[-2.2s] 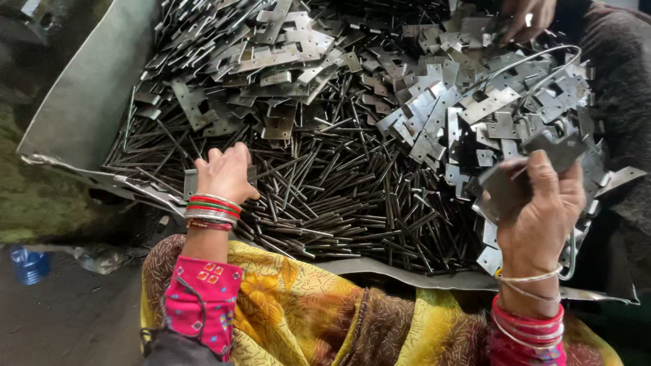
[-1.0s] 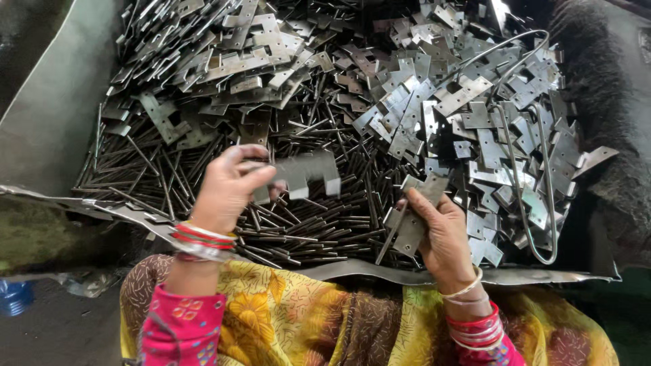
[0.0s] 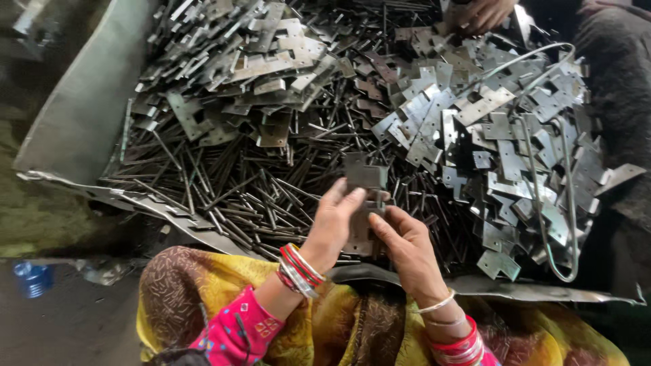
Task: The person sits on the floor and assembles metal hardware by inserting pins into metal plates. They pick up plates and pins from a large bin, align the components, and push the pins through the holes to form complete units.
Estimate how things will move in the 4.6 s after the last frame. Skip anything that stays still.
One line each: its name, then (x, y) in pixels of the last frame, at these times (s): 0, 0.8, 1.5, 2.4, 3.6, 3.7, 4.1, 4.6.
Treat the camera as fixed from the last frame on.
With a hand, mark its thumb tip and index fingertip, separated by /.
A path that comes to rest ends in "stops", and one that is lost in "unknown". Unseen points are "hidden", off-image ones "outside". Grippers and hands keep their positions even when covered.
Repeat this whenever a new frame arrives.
three-tab steel hinge leaf: (360, 201) (514, 161) outside outside outside outside hidden hidden
notched steel hinge leaf: (366, 205) (515, 164) outside outside outside outside hidden hidden
three-tab steel hinge leaf: (275, 129) (298, 151) (289, 174) (363, 203) (333, 200) (342, 213) (341, 208) (388, 206)
notched steel hinge leaf: hidden hidden hidden hidden (381, 207) (364, 224) (344, 210) (391, 208)
left hand: (357, 185)/(369, 181) (268, 130)/(260, 121) (271, 127)/(298, 146) (362, 216)/(351, 207) (345, 182)/(365, 179) (348, 182)/(380, 192) (347, 177)/(371, 180) (270, 150)/(246, 149)
right hand: (379, 218)/(369, 209) (527, 190)/(527, 189) (554, 195)/(571, 188) (434, 177)/(455, 184) (420, 171)/(413, 167) (383, 182)/(375, 169) (380, 214)/(379, 197) (404, 215)/(399, 205)

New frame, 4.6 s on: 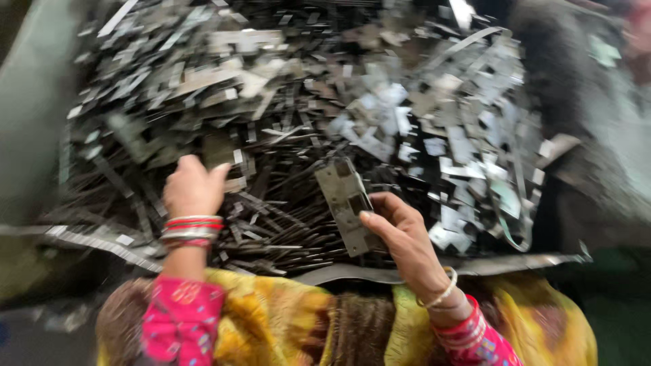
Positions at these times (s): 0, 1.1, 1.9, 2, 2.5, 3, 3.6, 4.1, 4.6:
three-tab steel hinge leaf: (346, 206) (626, 111) hidden hidden hidden hidden hidden hidden hidden
notched steel hinge leaf: (348, 208) (628, 111) hidden hidden hidden hidden hidden hidden hidden
three-tab steel hinge leaf: (219, 158) (234, 164) (293, 189) (270, 157) (328, 229) (333, 210) (351, 213) (566, 109) (646, 116)
notched steel hinge leaf: hidden hidden (385, 154) (408, 172) (334, 229) (334, 212) (351, 214) (566, 109) (646, 116)
three-tab steel hinge leaf: hidden hidden (220, 148) (220, 148) (220, 148) (220, 148) (235, 149) (247, 128) (241, 144)
left hand: (230, 163)/(205, 165) (228, 166)/(237, 147) (289, 199)/(287, 187) (281, 179)/(283, 174) (313, 181)/(347, 193) (322, 173)/(343, 182) (231, 146)/(232, 157) (200, 140)/(197, 118) (228, 151)/(233, 119)
right hand: (367, 212)/(361, 203) (398, 163)/(410, 153) (415, 135)/(416, 125) (436, 137)/(434, 132) (329, 174)/(339, 157) (351, 219)/(344, 205) (368, 217)/(360, 210) (579, 133)/(591, 126) (625, 122)/(649, 112)

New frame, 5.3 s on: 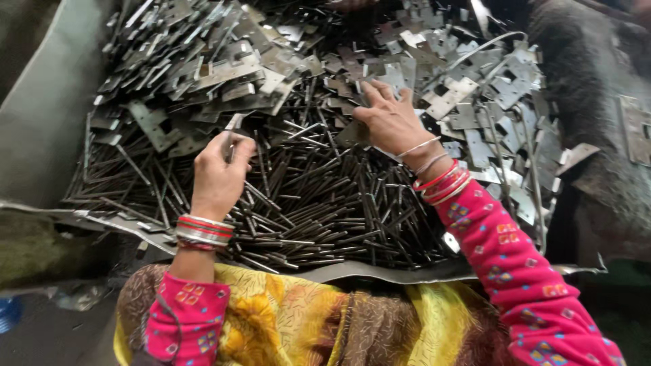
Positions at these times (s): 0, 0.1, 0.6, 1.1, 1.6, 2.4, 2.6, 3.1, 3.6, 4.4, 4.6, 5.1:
three-tab steel hinge leaf: (231, 134) (250, 143) (300, 164) (297, 173) (248, 167) (352, 208) (362, 212) (362, 214) (376, 210) (637, 164) outside hidden
notched steel hinge leaf: hidden hidden (379, 171) (390, 198) (397, 192) (354, 209) (362, 212) (361, 214) (375, 210) (634, 164) outside hidden
three-tab steel hinge leaf: hidden hidden hidden hidden hidden hidden hidden hidden hidden (270, 133) (357, 165) (202, 135)
left hand: (253, 143)/(249, 147) (268, 157)/(257, 157) (289, 169)/(285, 172) (293, 180)/(281, 179) (263, 141)/(278, 142) (331, 161)/(338, 167) (270, 138)/(253, 148) (244, 141)/(238, 147) (237, 145)/(220, 148) (280, 128)/(273, 113) (351, 194)/(350, 144) (179, 109)/(193, 103)
right hand: (369, 125)/(363, 114) (369, 121)/(362, 116) (390, 186)/(398, 182) (396, 216)/(404, 202) (400, 199)/(406, 183) (369, 216)/(364, 200) (376, 218)/(374, 205) (372, 220)/(373, 207) (383, 215)/(383, 202) (629, 141)/outside (495, 154)/(506, 146) (388, 163)/(380, 130)

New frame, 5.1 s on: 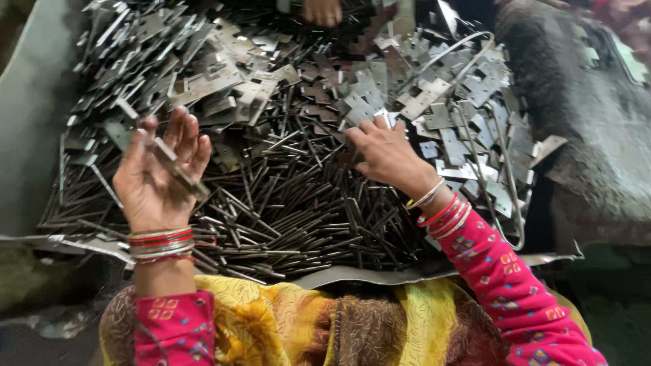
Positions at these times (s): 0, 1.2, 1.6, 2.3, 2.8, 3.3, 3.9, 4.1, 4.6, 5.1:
three-tab steel hinge leaf: (168, 155) (265, 173) (252, 182) (335, 209) (346, 207) (350, 211) (595, 95) (611, 121) (604, 121) (604, 121)
notched steel hinge leaf: hidden (362, 216) (377, 192) (341, 212) (347, 207) (348, 212) (593, 95) (610, 121) (604, 121) (604, 121)
three-tab steel hinge leaf: hidden hidden hidden hidden hidden (217, 130) (225, 159) (204, 178) (290, 182) (339, 232)
notched steel hinge leaf: hidden (346, 165) (346, 165) (346, 165) (346, 165) (346, 165) (346, 165) (346, 165) (336, 162) (398, 146)
left hand: (141, 130)/(156, 123) (277, 190)/(262, 183) (258, 156)/(270, 152) (320, 167)/(346, 176) (246, 138)/(228, 119) (244, 136)/(248, 128) (185, 141)/(186, 143) (178, 139)/(186, 150) (262, 166)/(287, 158) (324, 239)/(320, 232)
right hand: (362, 166)/(351, 134) (373, 229)/(384, 212) (386, 196)/(386, 191) (352, 226)/(348, 213) (363, 224)/(359, 211) (362, 226)/(361, 212) (596, 124)/(610, 119) (626, 126)/(645, 123) (372, 180)/(377, 162) (420, 152)/(422, 148)

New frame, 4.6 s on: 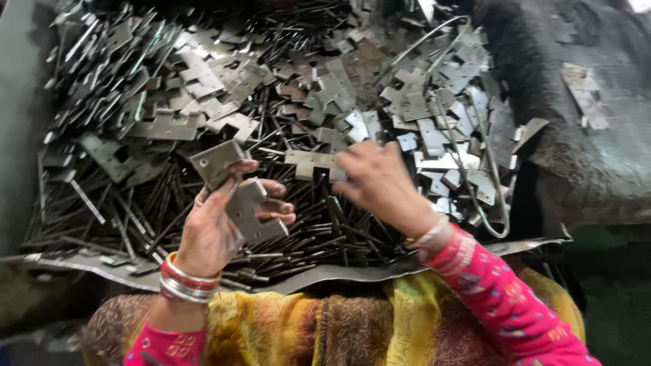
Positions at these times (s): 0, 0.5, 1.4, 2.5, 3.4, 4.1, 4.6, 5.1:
three-tab steel hinge leaf: (240, 193) (314, 235) (272, 214) (419, 141) (590, 103) (590, 103) hidden hidden
notched steel hinge leaf: (313, 163) (371, 141) (338, 203) (418, 142) (590, 103) (590, 103) hidden hidden
three-tab steel hinge leaf: (245, 186) (245, 186) (245, 186) (245, 186) (247, 184) (216, 162) (245, 171) (274, 208)
notched steel hinge leaf: hidden hidden hidden hidden hidden (341, 174) (340, 203) (313, 210)
left hand: (225, 176)/(251, 166) (306, 241)/(301, 235) (272, 191)/(298, 189) (243, 167)/(229, 156) (210, 165)/(215, 161) (247, 186)/(233, 163) (259, 170)/(249, 166) (278, 184)/(303, 180)
right hand: (349, 178)/(352, 160) (392, 147)/(395, 142) (330, 185)/(334, 174) (441, 164)/(443, 158) (371, 148)/(381, 139) (385, 144)/(360, 159) (376, 209)/(377, 190) (325, 169)/(327, 157)

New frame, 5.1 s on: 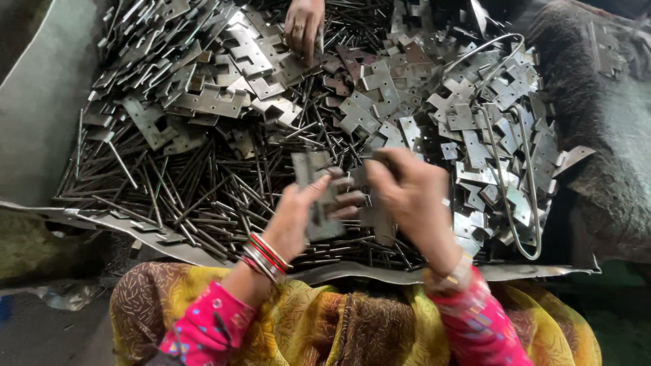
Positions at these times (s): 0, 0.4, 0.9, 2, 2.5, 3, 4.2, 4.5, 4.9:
three-tab steel hinge leaf: (318, 195) (329, 202) (448, 173) outside outside outside hidden hidden hidden
notched steel hinge leaf: (376, 201) (332, 202) (460, 171) outside outside outside hidden hidden hidden
steel hinge plate: hidden hidden hidden hidden hidden hidden (533, 144) (393, 127) (148, 24)
left hand: (319, 172)/(341, 172) (319, 178)/(353, 182) (335, 184)/(354, 181) (341, 185)/(341, 183) (342, 177)/(342, 174) (336, 184)/(337, 182) (314, 189)/(312, 184) (141, 137)/(122, 133) (107, 131)/(109, 138)
right hand: (370, 164)/(373, 153) (363, 196)/(365, 180) (455, 196)/(452, 189) (545, 235)/(553, 219) (525, 220)/(542, 204) (544, 232)/(575, 209) (499, 195)/(531, 190) (382, 155)/(394, 126) (194, 45)/(196, 12)

